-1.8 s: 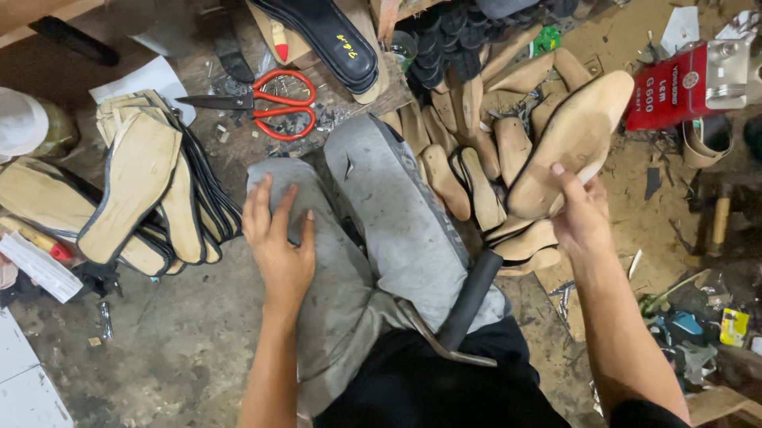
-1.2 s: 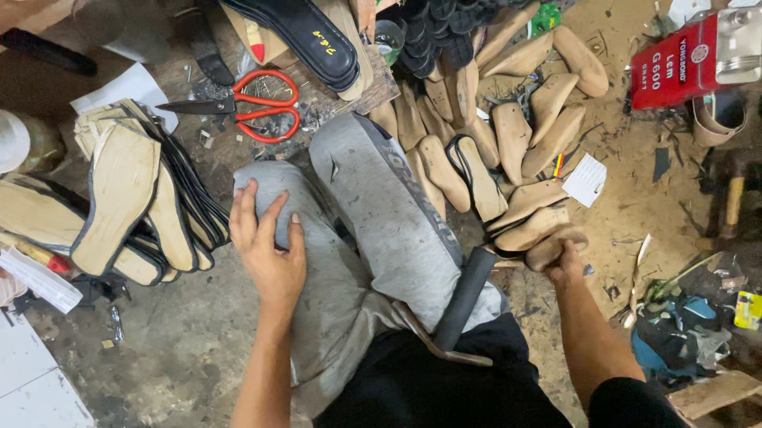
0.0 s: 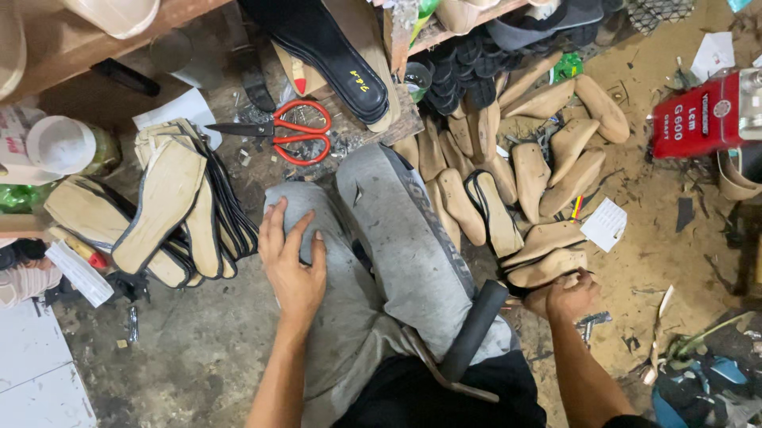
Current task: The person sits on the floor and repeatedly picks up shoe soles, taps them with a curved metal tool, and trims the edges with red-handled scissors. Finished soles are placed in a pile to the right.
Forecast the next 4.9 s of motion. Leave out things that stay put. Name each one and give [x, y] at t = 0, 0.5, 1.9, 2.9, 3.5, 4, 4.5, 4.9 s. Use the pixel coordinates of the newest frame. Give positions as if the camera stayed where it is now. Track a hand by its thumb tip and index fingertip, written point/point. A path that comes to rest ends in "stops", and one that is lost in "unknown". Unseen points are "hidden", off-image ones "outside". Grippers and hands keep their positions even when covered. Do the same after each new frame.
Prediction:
wooden shoe last with attached insole: [548, 297] hidden hidden [561, 283] stops
wooden shoe last with dark markings: [570, 147] [570, 147] [570, 147] [570, 147] [570, 147] [570, 147] [571, 146] [573, 167]
plain wooden shoe last: [530, 178] [531, 171] [514, 172] [524, 175] stops
left hand: [316, 237]/[310, 216] [315, 241]/[309, 221] [313, 241]/[309, 220] [315, 242]/[311, 221] [313, 241]/[308, 220] [305, 246]/[302, 224] stops
right hand: [561, 267]/[592, 258] [516, 180]/[509, 180] [518, 183]/[533, 164] [429, 234]/[435, 221] [449, 234]/[444, 229] [505, 203]/[519, 201] [545, 168]/[562, 170] [551, 202]/[557, 186]

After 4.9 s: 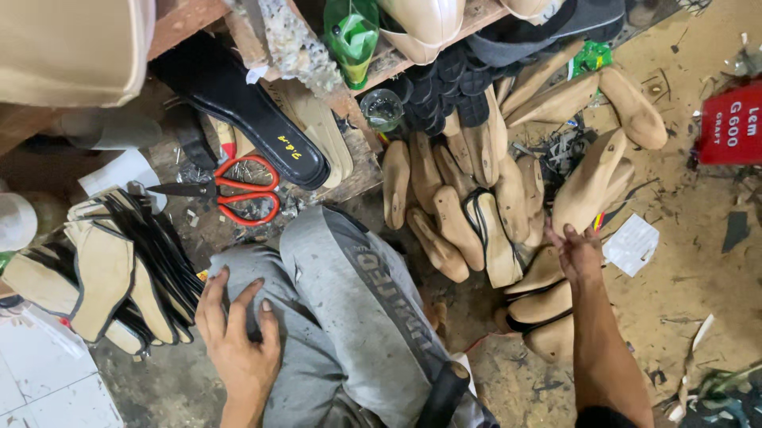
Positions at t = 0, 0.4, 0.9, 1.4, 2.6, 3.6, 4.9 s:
wooden shoe last with dark markings: [589, 184] [490, 294] [345, 373] [316, 298] [344, 295] [349, 290] [361, 287]
black insole with tan underside: [248, 117] [248, 117] [248, 117] [248, 117] [248, 117] [254, 91] [224, 93]
left hand: [264, 305]/[257, 283] [333, 303]/[373, 279] [341, 333]/[350, 296] [164, 290]/[126, 273] [294, 289]/[274, 267] [293, 288]/[273, 267] [311, 129]/[298, 79]
right hand: [565, 221]/[574, 201] [584, 251]/[555, 231] [349, 379]/[321, 291] [374, 325]/[335, 278] [332, 110]/[316, 60] [349, 80]/[328, 26] [311, 85]/[321, 39]

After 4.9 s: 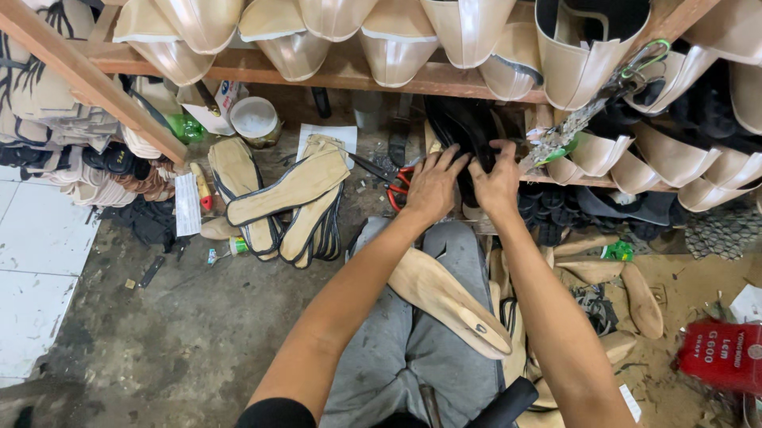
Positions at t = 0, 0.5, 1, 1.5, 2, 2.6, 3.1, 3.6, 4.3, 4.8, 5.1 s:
wooden shoe last with dark markings: [446, 300] [446, 300] [431, 283] [429, 295] [403, 271] [389, 239] [387, 238] [386, 240] [415, 283] [437, 268] [450, 278]
black insole with tan underside: [467, 133] [448, 164] [349, 274] [398, 284] hidden hidden hidden hidden [404, 280] [421, 256] [446, 274]
left hand: [449, 186]/[466, 153] [430, 162]/[436, 148] [307, 252]/[364, 229] [377, 272]/[409, 251] [373, 232]/[416, 228] [340, 192]/[398, 187] [341, 191]/[398, 185] [358, 207]/[403, 194] [355, 250]/[423, 221] [449, 287]/[433, 228] [450, 288]/[487, 269]
right hand: [472, 161]/[495, 142] [459, 220]/[480, 191] [450, 333]/[452, 276] [428, 351]/[452, 293] [461, 338]/[452, 286] [429, 325]/[440, 286] [430, 324]/[440, 284] [443, 346]/[430, 299] [448, 389]/[439, 323] [458, 370]/[442, 318] [494, 330]/[516, 316]

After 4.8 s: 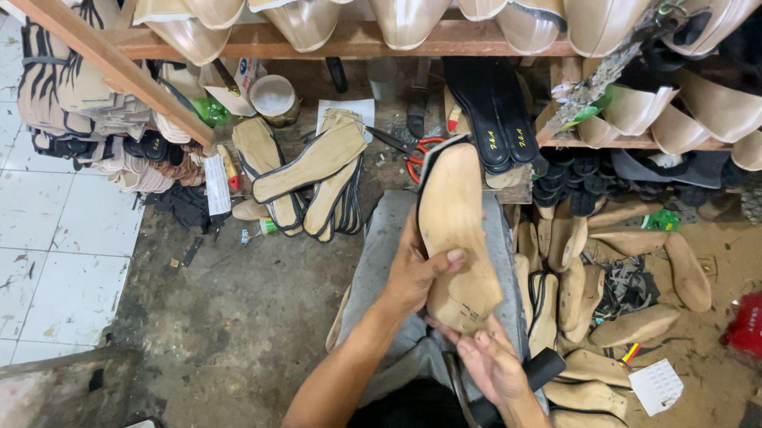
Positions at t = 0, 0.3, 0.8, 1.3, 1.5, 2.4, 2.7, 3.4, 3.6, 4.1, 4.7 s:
wooden shoe last with dark markings: [458, 238] [474, 249] [463, 252] [459, 256] [462, 253] [461, 257] stops
black insole with tan underside: [437, 220] [462, 238] [455, 240] [452, 243] [458, 244] [458, 244] [453, 245] stops
curved metal hammer with black handle: [526, 378] [526, 378] [526, 378] [526, 378] [526, 378] [526, 378] [526, 378] [491, 399] [497, 408] [508, 286] [498, 279]
left hand: [469, 254]/[453, 197] [473, 259]/[511, 237] [458, 202]/[477, 191] [449, 247]/[448, 238] [452, 246]/[449, 237] [451, 248]/[451, 239] [448, 248]/[448, 234] [448, 251]/[447, 241] [451, 250]/[449, 239] [448, 252]/[448, 240] [455, 254]/[439, 220]
right hand: [481, 338]/[466, 288] [518, 299]/[541, 285] [482, 289]/[453, 238] [489, 242]/[472, 228] [459, 168]/[453, 161] [440, 145]/[440, 145] [466, 220]/[469, 218] [516, 402]/[499, 348] [535, 424]/[512, 386] [494, 316]/[504, 293] [483, 307]/[490, 291]

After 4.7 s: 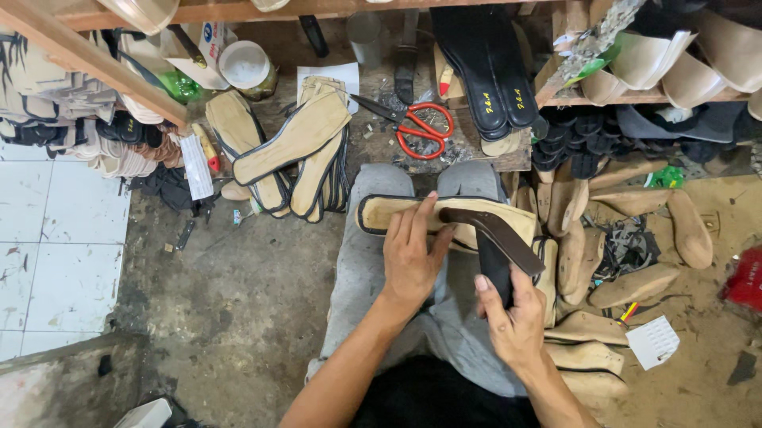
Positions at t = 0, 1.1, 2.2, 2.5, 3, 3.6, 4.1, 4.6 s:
wooden shoe last with dark markings: [455, 234] [454, 231] [451, 224] [453, 225] [496, 230] [445, 258] [422, 186] [416, 181]
black insole with tan underside: [448, 222] [449, 218] [448, 212] [450, 212] [480, 207] [435, 241] hidden hidden
curved metal hammer with black handle: [495, 257] [507, 269] [486, 263] [505, 316] [497, 340] [477, 396] stops
left hand: [451, 228]/[432, 194] [439, 223]/[434, 203] [423, 208]/[430, 185] [426, 232]/[447, 176] [500, 274]/[488, 203] [430, 253]/[461, 187] [384, 115]/[434, 116] [377, 111]/[433, 101]
right hand: [481, 281]/[488, 263] [491, 284]/[505, 257] [482, 269]/[500, 242] [512, 310]/[505, 289] [475, 318]/[507, 262] [444, 323]/[493, 276] [451, 295]/[498, 210] [464, 275]/[471, 223]

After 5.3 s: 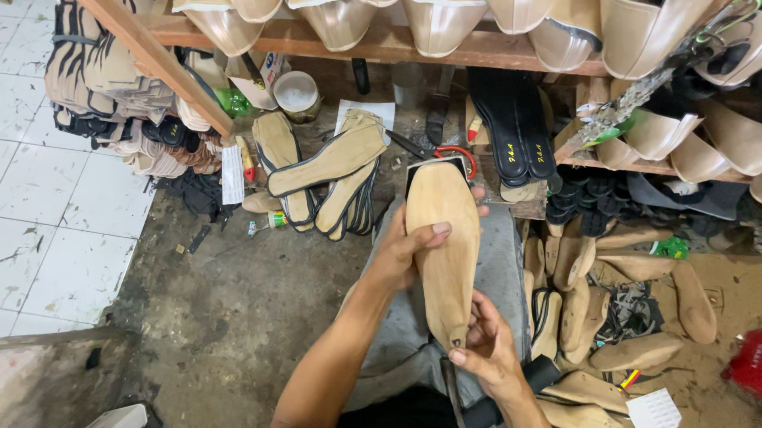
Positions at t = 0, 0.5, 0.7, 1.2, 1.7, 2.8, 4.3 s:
wooden shoe last with dark markings: [443, 250] [411, 316] [408, 334] [409, 324] [419, 302] [426, 328] [415, 286]
black insole with tan underside: [441, 238] [415, 304] [412, 323] [415, 315] [424, 287] [436, 312] [422, 275]
red-handled scissors: [436, 157] [436, 157] [436, 158] [442, 155] [486, 277] [532, 286] [527, 328]
left hand: [443, 232]/[456, 191] [408, 255]/[412, 249] [407, 277]/[411, 276] [405, 268]/[409, 263] [422, 240]/[428, 230] [455, 299]/[462, 276] [408, 232]/[406, 214]
right hand: [455, 353]/[456, 289] [459, 216]/[456, 209] [455, 183]/[446, 169] [453, 189]/[460, 164] [471, 312]/[483, 284] [480, 319]/[502, 299] [467, 379]/[468, 327]

